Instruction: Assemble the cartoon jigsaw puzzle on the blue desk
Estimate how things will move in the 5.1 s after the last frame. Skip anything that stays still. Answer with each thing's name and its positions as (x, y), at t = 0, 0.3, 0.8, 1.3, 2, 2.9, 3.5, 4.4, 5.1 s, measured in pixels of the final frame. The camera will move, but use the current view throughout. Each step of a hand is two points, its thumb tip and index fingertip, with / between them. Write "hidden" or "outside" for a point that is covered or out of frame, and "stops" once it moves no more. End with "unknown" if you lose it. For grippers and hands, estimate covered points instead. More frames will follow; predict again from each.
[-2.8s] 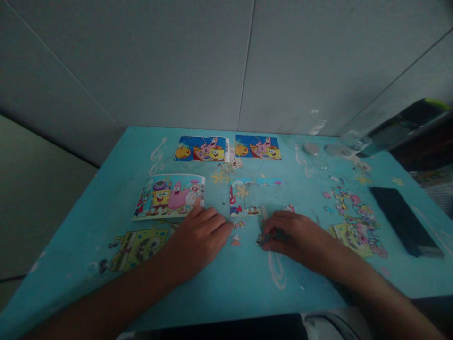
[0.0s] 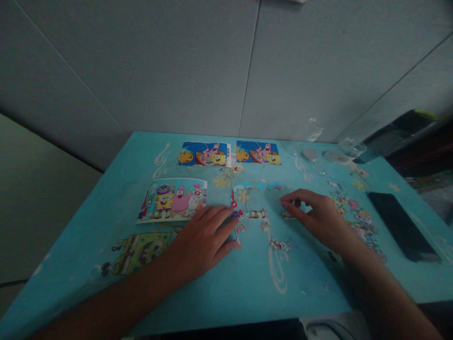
small jigsaw piece with green and pink print: (265, 226) (265, 226) (266, 224) (270, 214) stops
small jigsaw piece with pink and white print: (241, 229) (241, 229) (241, 229) (241, 229) (241, 229) (241, 229) (241, 226) (282, 205) (275, 211)
left hand: (238, 244)/(242, 221) (237, 244)/(241, 220) (237, 244)/(241, 220) (237, 244)/(241, 220) (238, 244)/(242, 221) (236, 243)/(240, 220) (228, 233)/(240, 220) (218, 230)/(239, 220) (217, 231)/(239, 220)
right hand: (285, 204)/(281, 203) (269, 230)/(264, 227) (273, 225)/(269, 226) (276, 213)/(271, 215) (274, 212)/(269, 213) (296, 202)/(290, 201) (247, 232)/(243, 229) (285, 205)/(281, 208) (277, 210)/(271, 209)

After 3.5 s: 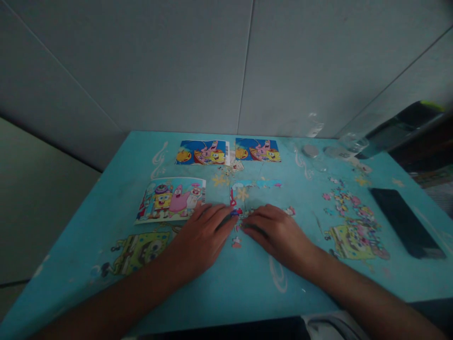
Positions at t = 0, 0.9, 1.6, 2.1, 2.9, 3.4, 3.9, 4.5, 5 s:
small jigsaw piece with pink and white print: (240, 225) (282, 203) (275, 209) stops
left hand: (227, 232)/(239, 219) (217, 229)/(238, 219) stops
right hand: (247, 231)/(242, 228) (285, 203)/(281, 206) (277, 208)/(270, 208) (280, 210)/(276, 211) (290, 214)/(287, 211) (286, 213)/(282, 210) (286, 213)/(280, 210) (285, 213)/(278, 214) (285, 215)/(277, 216)

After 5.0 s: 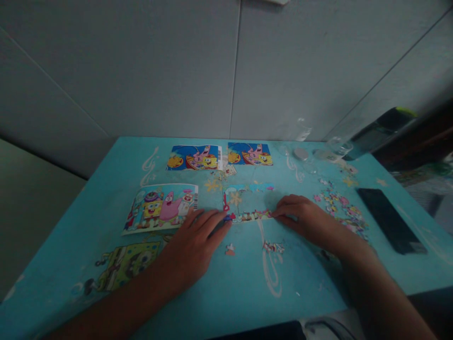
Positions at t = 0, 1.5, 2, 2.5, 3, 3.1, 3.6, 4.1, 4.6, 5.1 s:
small jigsaw piece with magenta and white print: (268, 246) (268, 246) (268, 246) (268, 246) (268, 246) (268, 246) (266, 244) (269, 238) (281, 192) (278, 192)
right hand: (277, 218)/(270, 220) (286, 214)/(282, 212) (286, 215)/(281, 213) (284, 214)/(279, 212) (283, 214)/(278, 211) (283, 213)/(279, 210) (270, 253)/(265, 250) (271, 239)/(269, 241) (282, 196)/(279, 193) (282, 191)/(279, 193)

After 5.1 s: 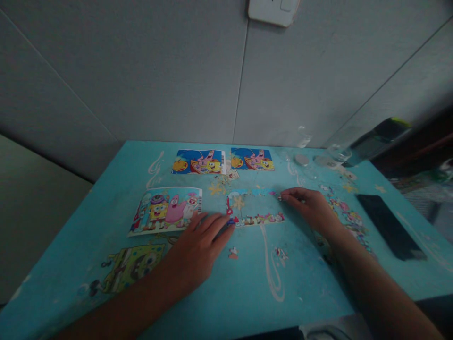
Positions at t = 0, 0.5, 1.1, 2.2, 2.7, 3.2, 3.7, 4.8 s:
small jigsaw piece with white and dark print: (281, 254) (281, 254) (281, 254) (281, 254) (279, 253) (281, 246) (278, 202) (276, 202)
left hand: (212, 239)/(234, 228) (210, 241)/(234, 228) (211, 239)/(234, 228) (212, 240)/(234, 228) (213, 240)/(234, 228) (214, 239)/(234, 227) (212, 239)/(234, 228) (220, 241)/(234, 229)
right hand: (284, 196)/(281, 197) (288, 193)/(284, 190) (280, 201)/(275, 200) (291, 193)/(285, 191) (286, 259)/(279, 252) (284, 251)/(281, 248) (280, 201)/(278, 201) (243, 253)/(240, 249)

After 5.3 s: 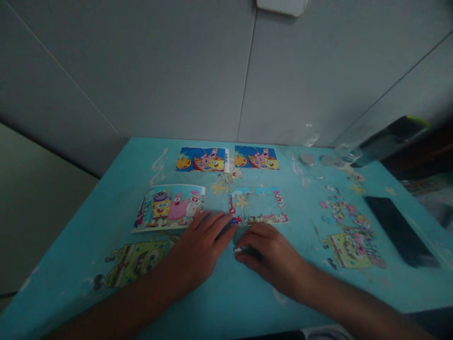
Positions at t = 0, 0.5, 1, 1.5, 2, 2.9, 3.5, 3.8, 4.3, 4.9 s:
small jigsaw piece with orange and white print: (238, 250) (293, 197) (290, 203) (290, 204) (291, 203) (289, 205) (284, 210) stops
right hand: (236, 259)/(237, 252) (296, 199)/(289, 196) (293, 203)/(287, 199) (294, 201)/(291, 202) (295, 200)/(294, 203) (293, 203)/(287, 200) (288, 208)/(284, 210) (287, 209)/(282, 210) (292, 204)/(290, 206) (287, 210)/(285, 212)

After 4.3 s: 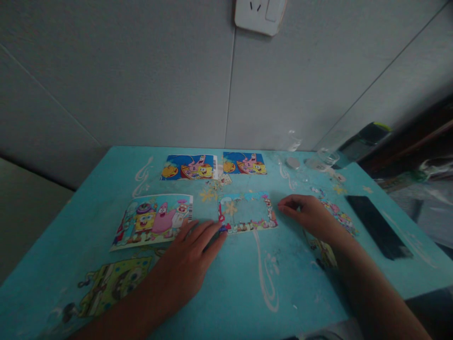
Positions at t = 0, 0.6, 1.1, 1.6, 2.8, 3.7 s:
left hand: (202, 248)/(227, 236) (204, 247)/(226, 235) (204, 246)/(227, 235) (204, 247)/(227, 235) (227, 230)/(229, 207) (238, 230)/(248, 205)
right hand: (281, 207)/(278, 210) (276, 214)/(275, 215) (276, 212)/(273, 215) (276, 206)/(271, 206) (294, 205)/(289, 187) (359, 218)/(370, 206)

